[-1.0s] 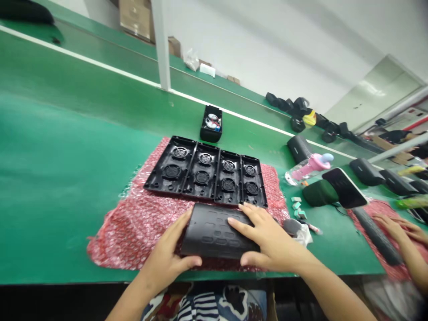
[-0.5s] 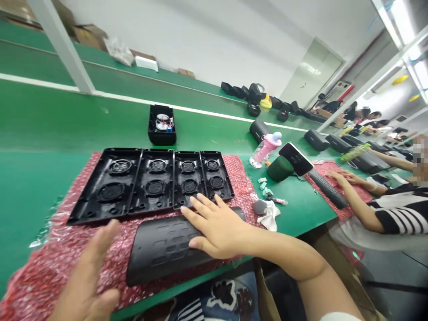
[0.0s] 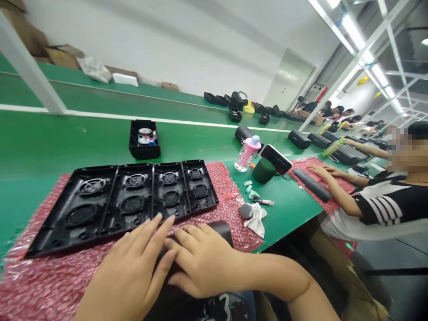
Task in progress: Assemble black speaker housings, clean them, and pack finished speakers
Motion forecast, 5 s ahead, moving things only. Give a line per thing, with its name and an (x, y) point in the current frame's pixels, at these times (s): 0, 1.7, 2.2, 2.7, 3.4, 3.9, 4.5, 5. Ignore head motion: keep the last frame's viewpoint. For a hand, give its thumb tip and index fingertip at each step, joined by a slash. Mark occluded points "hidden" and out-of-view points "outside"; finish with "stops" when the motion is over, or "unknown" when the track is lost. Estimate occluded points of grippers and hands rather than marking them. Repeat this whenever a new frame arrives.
black Merkury speaker housing: (175, 263) (172, 275) (173, 256) (166, 280) (161, 283) (161, 284) (164, 281) (163, 279)
small green eraser: (253, 195) (253, 195) (253, 195) (256, 197) (224, 261) (212, 274) (217, 244) (213, 245)
right hand: (164, 288)/(166, 242) outside/(160, 293) (200, 280)/(208, 239) (259, 196)/(259, 195) (229, 267)/(223, 267) (226, 266)/(216, 267) (222, 256)/(208, 258) (215, 259)/(204, 262)

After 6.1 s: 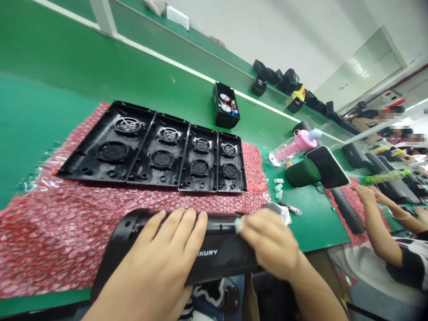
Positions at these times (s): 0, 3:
small green eraser: (239, 225) (222, 236)
left hand: (189, 267)/(204, 220) (199, 260)/(205, 214)
right hand: (253, 246)/(237, 244) (234, 242)/(225, 252)

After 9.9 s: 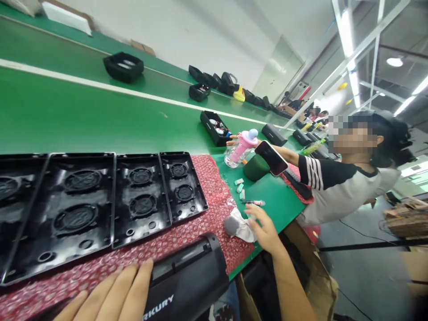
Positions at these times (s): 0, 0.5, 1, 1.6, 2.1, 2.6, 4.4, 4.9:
white cloth with gray pad: (239, 226) (239, 226) (239, 226) (239, 226) (239, 226) (257, 233) (210, 268) (196, 293)
red and black marker pen: (255, 202) (263, 204) (203, 309) (264, 199) (258, 205) stops
right hand: (251, 216)/(246, 210) (267, 206)/(264, 205) outside (264, 201)/(265, 199) (254, 207)/(253, 203) (254, 240)/(253, 229) (208, 265)/(211, 292) (186, 303)/outside

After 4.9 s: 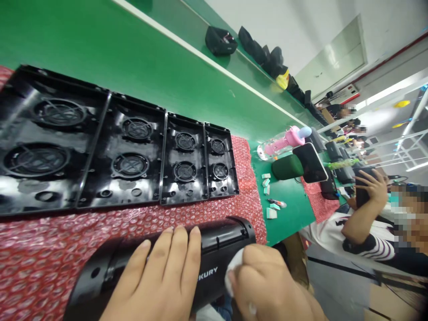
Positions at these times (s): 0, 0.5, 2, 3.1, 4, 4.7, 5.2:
black Merkury speaker housing: hidden (167, 273) (167, 279) (183, 294) (183, 296) (179, 301) (183, 291)
white cloth with gray pad: (235, 270) (231, 261) (254, 267) (306, 271) (281, 257) (263, 226) (267, 208)
right hand: (227, 276)/(237, 298) (228, 286)/(243, 295) (254, 253)/(260, 277) (306, 263)/(304, 280) (285, 248)/(278, 265) (265, 215)/(262, 217) (267, 207)/(266, 204)

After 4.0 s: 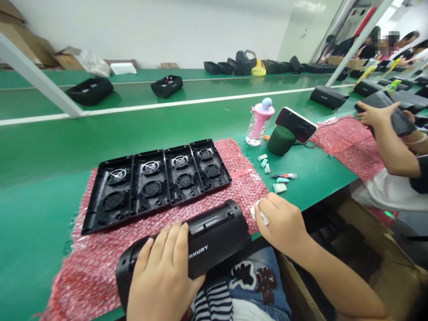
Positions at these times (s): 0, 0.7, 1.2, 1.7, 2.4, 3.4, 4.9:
black Merkury speaker housing: (186, 250) (183, 252) (186, 247) (198, 244) (202, 248) (195, 234) (190, 205)
white cloth with gray pad: (259, 212) (259, 198) (263, 182) (266, 186) stops
right hand: (261, 204)/(261, 220) (255, 188)/(257, 191) (261, 181)/(263, 180) (237, 240)/(226, 207) (240, 239)/(231, 210) (237, 235)/(227, 190) (187, 206)/(155, 215)

